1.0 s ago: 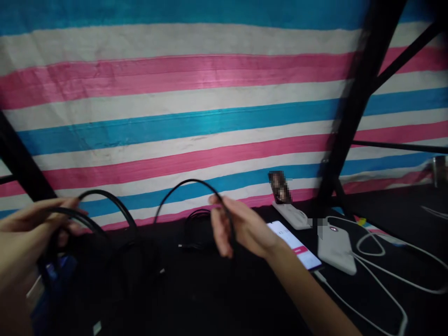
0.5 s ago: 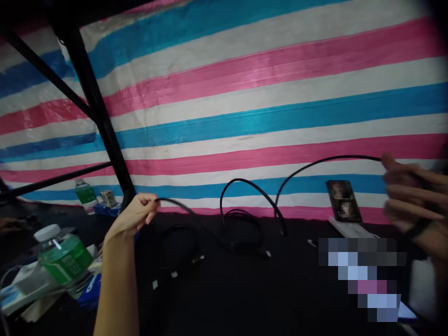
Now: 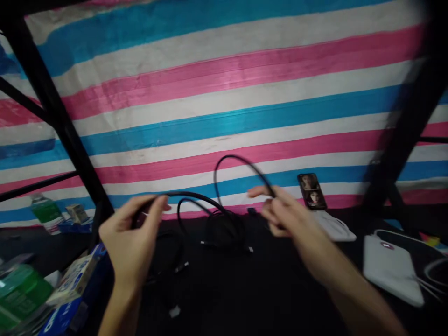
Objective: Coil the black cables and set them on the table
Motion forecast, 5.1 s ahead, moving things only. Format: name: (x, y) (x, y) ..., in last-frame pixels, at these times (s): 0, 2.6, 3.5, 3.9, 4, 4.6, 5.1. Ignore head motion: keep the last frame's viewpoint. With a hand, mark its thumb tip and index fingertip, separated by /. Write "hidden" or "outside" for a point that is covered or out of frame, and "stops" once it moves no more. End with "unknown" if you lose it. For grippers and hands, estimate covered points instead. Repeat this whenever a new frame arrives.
black cable: (217, 205) (224, 201) (227, 220) (230, 215) (231, 215) (228, 216) (222, 216)
left hand: (162, 196)/(161, 200) (204, 205)/(191, 195) (227, 221)/(217, 207) (225, 217)/(217, 232) (224, 217)/(216, 226) (226, 225)/(211, 209) (217, 216)/(201, 228)
right hand: (265, 203)/(250, 194) (241, 211)/(242, 190) (240, 219)/(231, 216) (245, 211)/(237, 215) (245, 210)/(238, 213) (242, 216)/(232, 214) (235, 222)/(239, 231)

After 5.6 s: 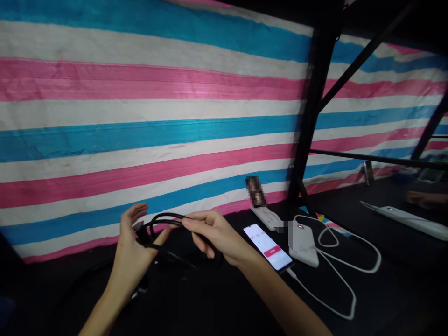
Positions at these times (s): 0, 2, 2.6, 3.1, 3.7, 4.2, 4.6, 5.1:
black cable: (171, 224) (164, 232) (155, 224) (154, 198) (173, 204) (174, 208) (171, 215) (164, 221)
right hand: (181, 220)/(172, 231) (173, 251)/(159, 221) (177, 234)/(168, 237) (192, 210)/(195, 226) (204, 229)/(219, 249) (191, 207)/(193, 208) (188, 214)/(196, 220) (178, 224)/(172, 199)

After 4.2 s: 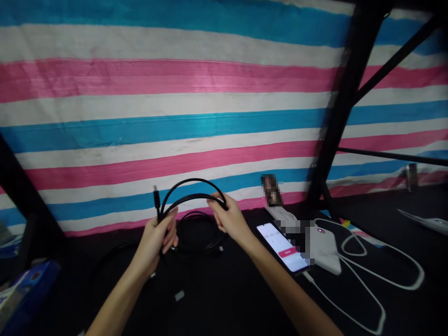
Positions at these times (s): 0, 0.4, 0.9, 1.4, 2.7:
black cable: (193, 199) (190, 206) (183, 210) (188, 208) (208, 225)
left hand: (178, 208)/(166, 231) (180, 211)/(168, 224) (176, 213)/(171, 218) (176, 211)/(171, 220) (186, 223)/(191, 217)
right hand: (208, 199)/(210, 200) (205, 206)/(213, 212) (196, 214)/(191, 190) (196, 212)/(195, 212) (266, 188)/(275, 173)

